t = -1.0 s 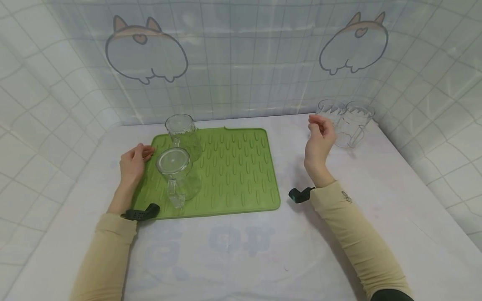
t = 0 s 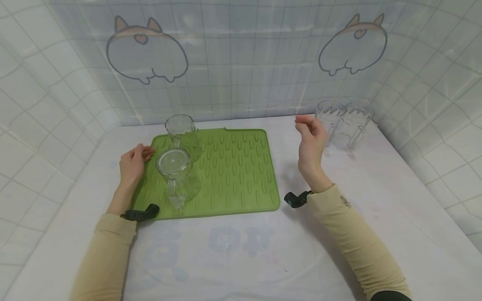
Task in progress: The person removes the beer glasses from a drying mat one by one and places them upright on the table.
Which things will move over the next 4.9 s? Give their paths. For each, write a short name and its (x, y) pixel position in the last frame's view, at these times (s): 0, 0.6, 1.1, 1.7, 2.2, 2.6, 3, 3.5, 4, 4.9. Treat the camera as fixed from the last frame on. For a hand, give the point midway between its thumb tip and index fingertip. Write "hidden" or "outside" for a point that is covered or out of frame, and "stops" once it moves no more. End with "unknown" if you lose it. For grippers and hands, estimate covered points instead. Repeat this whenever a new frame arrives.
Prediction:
right hand: (291, 120) (281, 121) (276, 123) (266, 127) (256, 132) (250, 136) (243, 140) (228, 151) (208, 167) (186, 185)

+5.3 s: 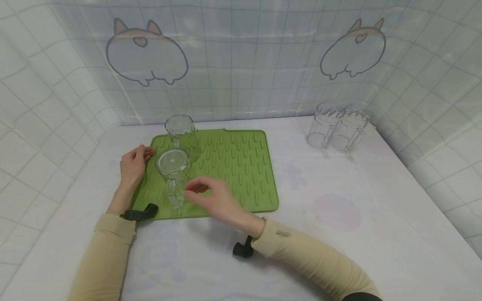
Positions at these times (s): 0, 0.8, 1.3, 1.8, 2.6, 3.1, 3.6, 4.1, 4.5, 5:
clear glass beer mug: (178, 175) (178, 175) (178, 174) (178, 174) (178, 174) (177, 174) (177, 175) (186, 169) (197, 166) (207, 164)
right hand: (176, 193) (161, 195) (160, 193) (159, 194) (160, 195) (159, 196) (159, 197) (168, 190) (180, 185) (192, 184)

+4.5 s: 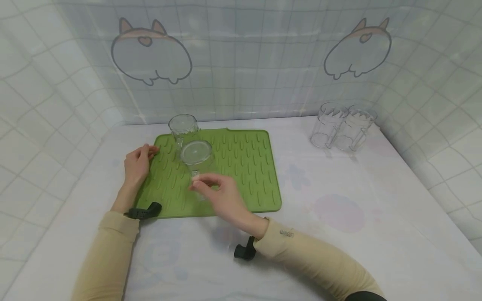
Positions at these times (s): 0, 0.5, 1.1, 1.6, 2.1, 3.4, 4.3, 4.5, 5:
clear glass beer mug: (200, 165) (210, 163) (223, 161) (231, 161) (238, 157) (243, 154) stops
left hand: (142, 146) (142, 146) (142, 146) (142, 146) (142, 146) (144, 127) (165, 125) (172, 127) (194, 139)
right hand: (183, 184) (195, 183) (208, 183) (216, 183) (223, 178) (228, 176) stops

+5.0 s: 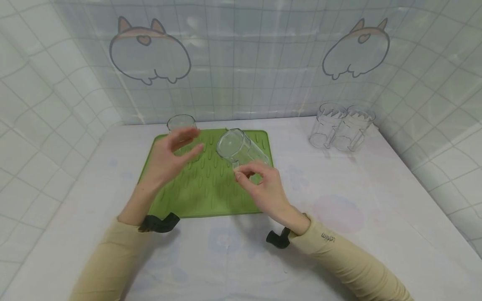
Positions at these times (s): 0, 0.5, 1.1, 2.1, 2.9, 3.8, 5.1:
clear glass beer mug: (244, 153) (243, 153) (238, 156) (236, 162) (231, 163) (223, 154) (211, 141)
left hand: (192, 139) (207, 150) (211, 154) (214, 158) (213, 158) (203, 150) (185, 139)
right hand: (229, 176) (228, 176) (224, 180) (222, 186) (219, 187) (220, 179) (229, 166)

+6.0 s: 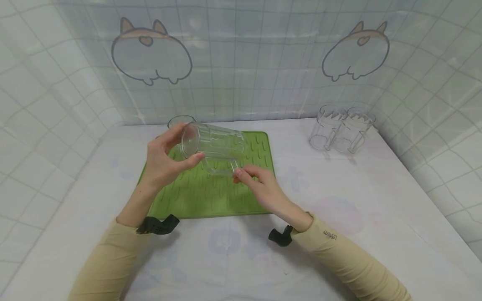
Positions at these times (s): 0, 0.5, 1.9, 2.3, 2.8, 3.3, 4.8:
clear glass beer mug: (213, 143) (215, 142) (224, 139) (224, 139) (225, 141) (228, 144) (229, 150)
left hand: (188, 141) (190, 142) (195, 147) (197, 149) (201, 154) (208, 161) (214, 169)
right hand: (228, 176) (232, 172) (241, 162) (242, 159) (244, 158) (243, 159) (234, 168)

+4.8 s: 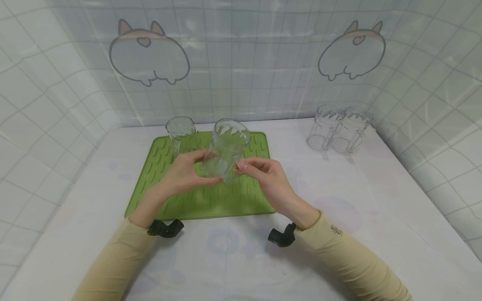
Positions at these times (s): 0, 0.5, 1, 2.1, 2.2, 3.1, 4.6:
clear glass beer mug: (226, 149) (225, 150) (225, 150) (230, 150) (230, 150) (232, 148) (240, 146)
left hand: (211, 168) (212, 169) (212, 168) (187, 142) (179, 136) (126, 129) (134, 149)
right hand: (231, 167) (228, 171) (227, 170) (231, 168) (231, 168) (233, 165) (241, 159)

